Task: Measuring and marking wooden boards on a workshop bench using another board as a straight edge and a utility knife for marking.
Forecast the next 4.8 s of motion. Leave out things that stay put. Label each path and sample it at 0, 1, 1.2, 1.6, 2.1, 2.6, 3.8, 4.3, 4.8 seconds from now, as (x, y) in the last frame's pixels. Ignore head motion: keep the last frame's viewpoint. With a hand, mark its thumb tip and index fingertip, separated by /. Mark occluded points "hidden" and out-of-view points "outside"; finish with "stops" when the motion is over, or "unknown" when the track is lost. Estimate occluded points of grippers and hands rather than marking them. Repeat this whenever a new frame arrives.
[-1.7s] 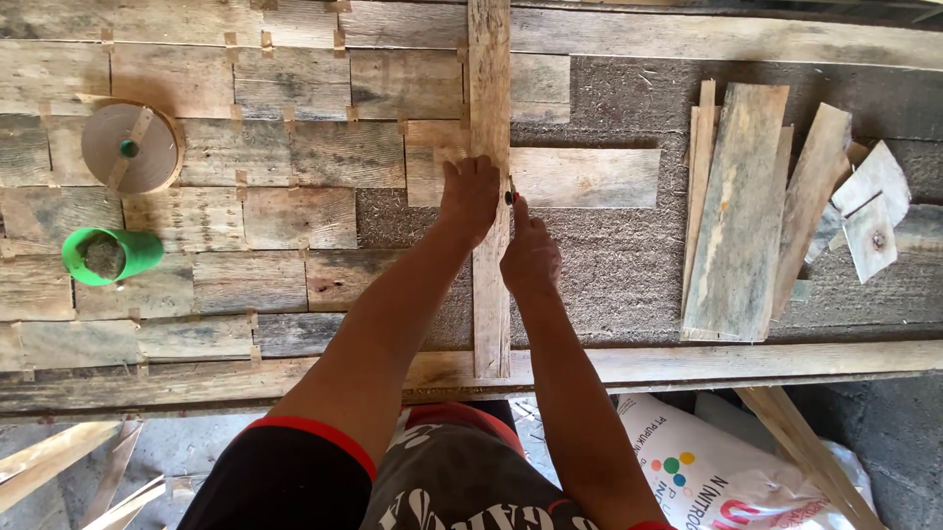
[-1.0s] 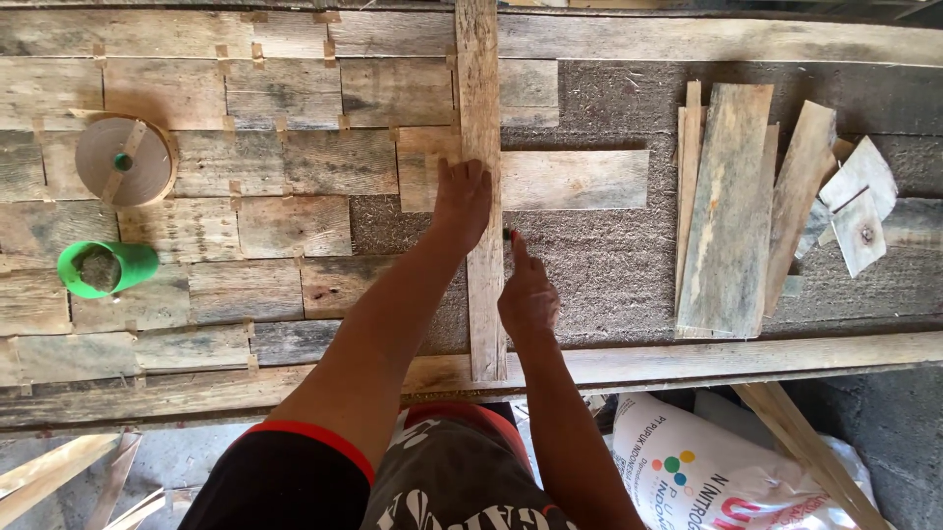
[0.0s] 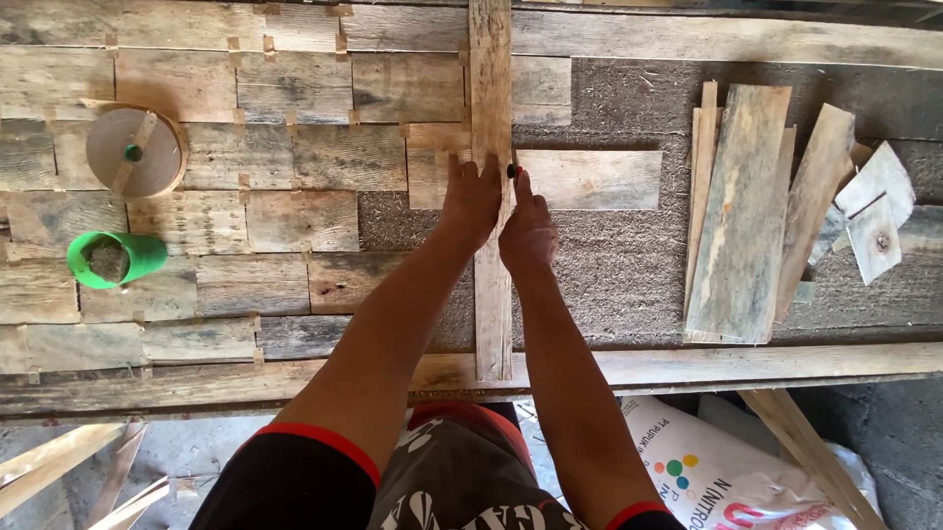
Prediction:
long wooden straight-edge board: (492, 177) (490, 183) (490, 185) (492, 181) (490, 181) (492, 178) (493, 189) (579, 208) (617, 212)
red utility knife: (514, 177) (512, 236) (516, 248) (520, 176) (512, 174) (514, 222) (534, 267) (604, 291) (602, 234)
left hand: (487, 204)/(493, 167) (485, 202)/(487, 173) (484, 204)/(486, 176) (486, 205)/(489, 174) (493, 203)/(500, 167) (481, 207)/(488, 171) (484, 216)/(485, 153) (458, 201)/(443, 176) (426, 211)/(425, 200)
right hand: (517, 220)/(528, 168) (521, 284)/(522, 235) (525, 290)/(525, 238) (521, 213)/(531, 170) (518, 217)/(522, 167) (524, 265)/(521, 219) (475, 306)/(530, 266) (543, 316)/(589, 290) (584, 259)/(590, 233)

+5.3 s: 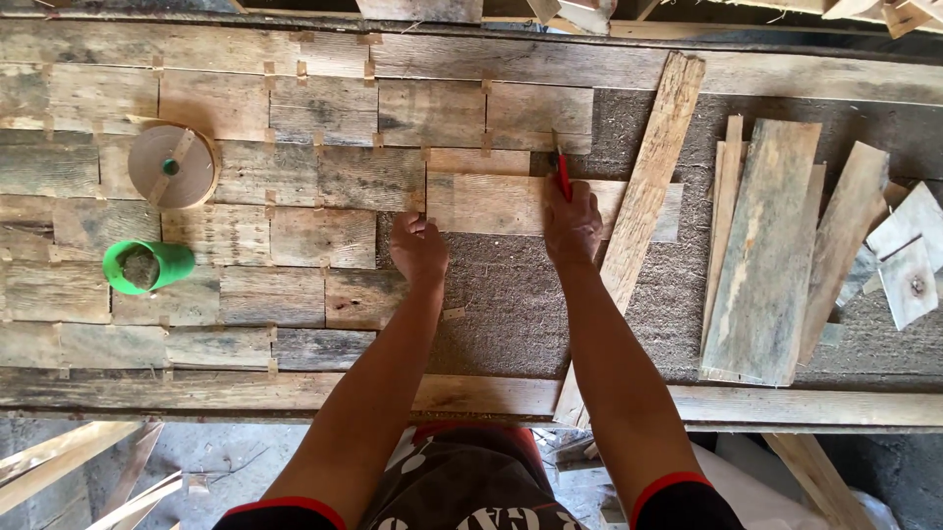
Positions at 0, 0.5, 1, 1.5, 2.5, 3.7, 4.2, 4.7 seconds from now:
long wooden straight-edge board: (635, 230) (635, 230) (635, 230) (635, 230) (630, 232) (562, 230) (532, 236) (524, 237)
red utility knife: (563, 172) (559, 176) (560, 176) (612, 187) (655, 273) (593, 286) (568, 280) (558, 283)
pale veneer strip with grey end: (557, 206) (562, 208) (599, 211) (596, 207) (605, 200) (512, 203) (508, 204) (504, 206)
short tan veneer piece: hidden hidden (479, 194) (346, 191) stops
left hand: (430, 222)/(419, 215) (442, 211)/(437, 208) (462, 196)/(465, 199) (299, 205)/(299, 203) (536, 213)/(532, 216) (441, 225)/(439, 226) stops
right hand: (549, 201)/(548, 175) (545, 197)/(545, 176) (544, 202)/(548, 176) (598, 210)/(594, 185) (588, 283)/(644, 270) (529, 301)/(579, 278) (502, 303)/(553, 277) (495, 305)/(545, 278)

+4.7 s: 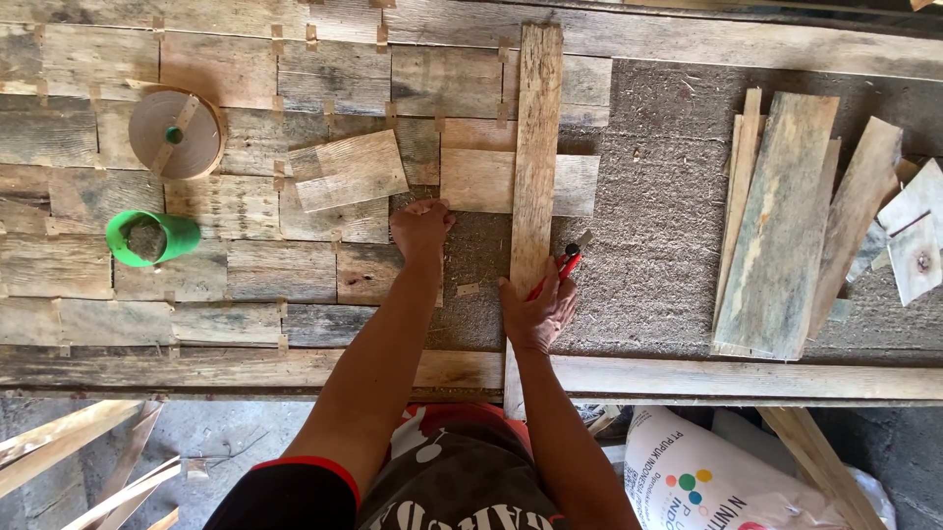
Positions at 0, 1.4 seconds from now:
red utility knife: (566, 262) (584, 190)
left hand: (443, 202)/(441, 205) (492, 189)/(494, 160)
right hand: (502, 284)/(553, 257) (574, 233)/(567, 197)

